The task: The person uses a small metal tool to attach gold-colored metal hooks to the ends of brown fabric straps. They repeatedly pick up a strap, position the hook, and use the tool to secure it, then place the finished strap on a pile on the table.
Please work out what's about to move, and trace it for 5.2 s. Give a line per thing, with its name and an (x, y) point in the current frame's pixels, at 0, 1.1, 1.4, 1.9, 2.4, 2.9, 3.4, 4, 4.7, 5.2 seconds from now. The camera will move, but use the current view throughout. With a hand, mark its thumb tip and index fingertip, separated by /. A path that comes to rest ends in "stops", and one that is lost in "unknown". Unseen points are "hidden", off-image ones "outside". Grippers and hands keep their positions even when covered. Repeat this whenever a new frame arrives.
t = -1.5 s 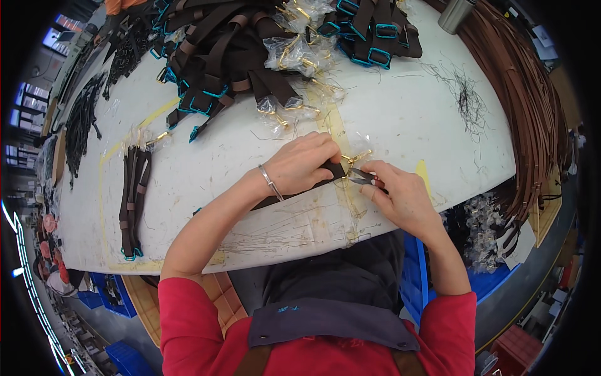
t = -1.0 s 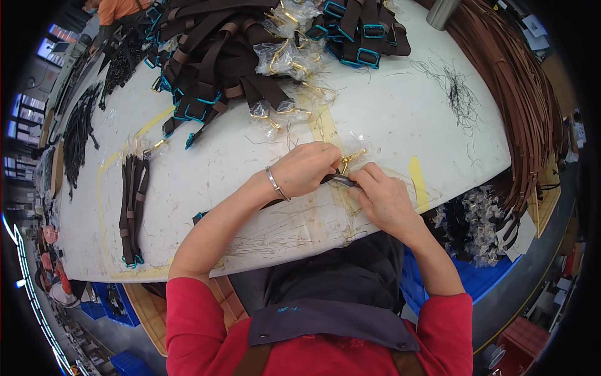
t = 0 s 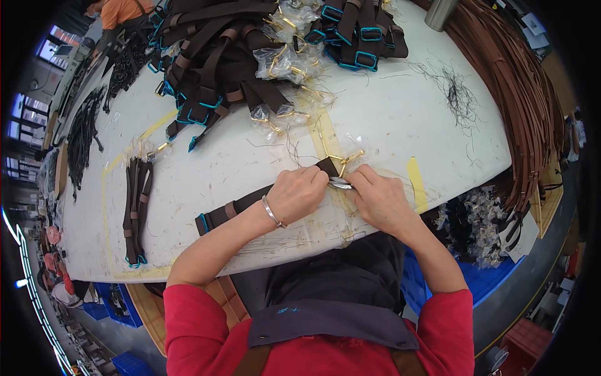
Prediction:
small metal thread snips: (345, 184) (341, 184) (339, 183) (365, 147) (369, 142) (362, 144) (339, 148) (338, 154) stops
brown strap with gold hook and teal buckle: (263, 195) (262, 195) (262, 194) (266, 188) (273, 187) (268, 190) stops
left hand: (320, 186)/(317, 183) (318, 183)/(316, 178) (318, 182)/(317, 177) (289, 188)/(295, 175) (296, 179)/(282, 176) (318, 169)/(316, 164) (315, 163)/(316, 160) stops
right hand: (351, 193)/(352, 183) (347, 193)/(351, 183) (348, 192)/(349, 182) (358, 157)/(361, 148) (362, 149)/(364, 143) (356, 147)/(360, 141) (349, 154)/(347, 145) (347, 157)/(345, 151) (346, 157)/(346, 151) (342, 158)/(345, 151)

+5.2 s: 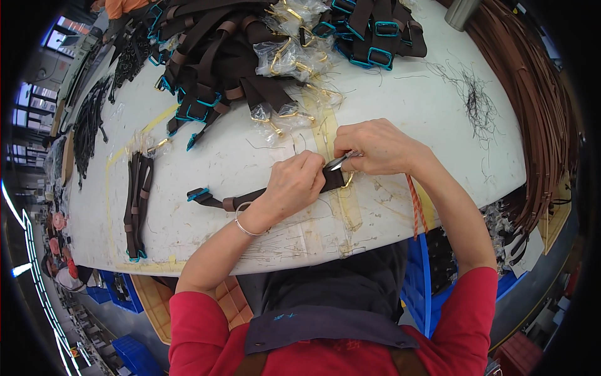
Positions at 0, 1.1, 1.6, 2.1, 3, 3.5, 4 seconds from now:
small metal thread snips: (341, 160) (341, 158) (338, 164) (337, 166) (375, 193) (355, 178) (348, 174)
brown strap with gold hook and teal buckle: (263, 195) (260, 191) (263, 187) (261, 186) (272, 187) (272, 180) (274, 192)
left hand: (316, 169)/(319, 165) (317, 179)/(312, 174) (313, 174)/(315, 172) (315, 171)/(313, 170) (338, 177)/(326, 166) (326, 173)/(323, 166) (332, 167)/(325, 166)
right hand: (348, 165)/(351, 158) (348, 166)/(351, 157) (348, 172)/(350, 163) (347, 170)/(348, 163) (373, 203)/(381, 193) (356, 190)/(368, 183) (363, 187)/(363, 184)

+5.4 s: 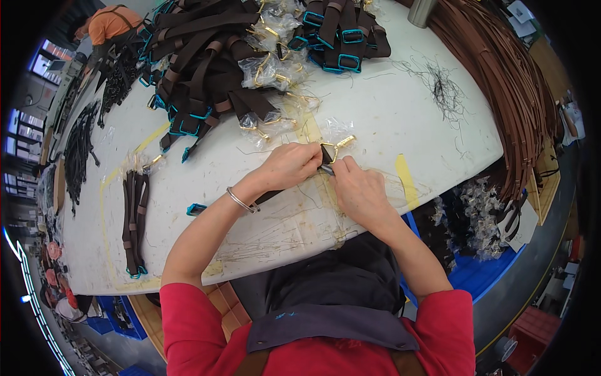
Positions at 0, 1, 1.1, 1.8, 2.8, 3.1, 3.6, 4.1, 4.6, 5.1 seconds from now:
small metal thread snips: (329, 169) (326, 194) (337, 188) (391, 139) (394, 100) (298, 165) (265, 172) (449, 91) (335, 140) (349, 121)
brown strap with gold hook and teal buckle: (268, 194) (254, 186) (253, 185) (235, 182) (238, 203) (238, 199) (234, 202) (230, 211) stops
brown strap with gold hook and teal buckle: hidden hidden hidden hidden hidden hidden hidden hidden (180, 93) (121, 116)
left hand: (319, 160)/(311, 162) (271, 186)/(280, 169) (270, 185)/(279, 169) (257, 181)/(264, 170) (275, 212)/(277, 190) (264, 211)/(262, 188) (251, 208)/(242, 176) (229, 135)/(233, 118) (173, 64)/(181, 62) outside
right hand: (339, 182)/(340, 175) (322, 203)/(326, 172) (335, 194)/(341, 165) (377, 145)/(385, 124) (383, 106)/(390, 104) (300, 174)/(313, 168) (279, 163)/(269, 147) (441, 92)/(448, 79) (340, 146)/(329, 116) (332, 123)/(332, 98)

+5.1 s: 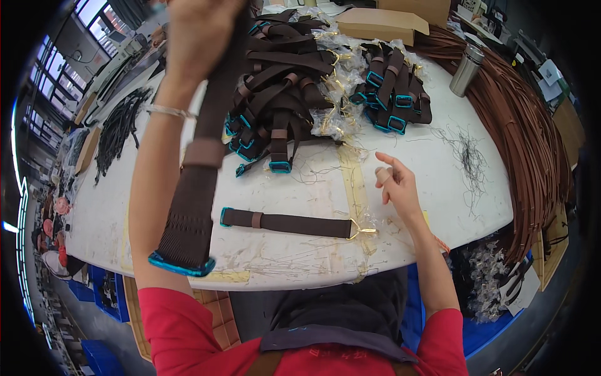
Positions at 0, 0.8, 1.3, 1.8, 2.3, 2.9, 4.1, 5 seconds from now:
small metal thread snips: (387, 175) (359, 177) (347, 201) (380, 216) (370, 188) (358, 174) (349, 191) (349, 192)
brown strap with gold hook and teal buckle: (214, 118) (283, 213) (259, 185) (286, 211) stops
left hand: outside (285, 217)/(278, 208) (251, 192)/(249, 186) (280, 222)/(286, 207) (321, 215)/(326, 202) (330, 198)/(329, 194) (331, 194)/(332, 191) (331, 193)/(331, 191)
right hand: (374, 174)/(376, 153) (345, 191)/(349, 176) (346, 207)/(342, 194) (381, 214)/(365, 204) (367, 195)/(375, 189) (361, 181)/(360, 175) (355, 197)/(350, 190) (355, 198)/(350, 190)

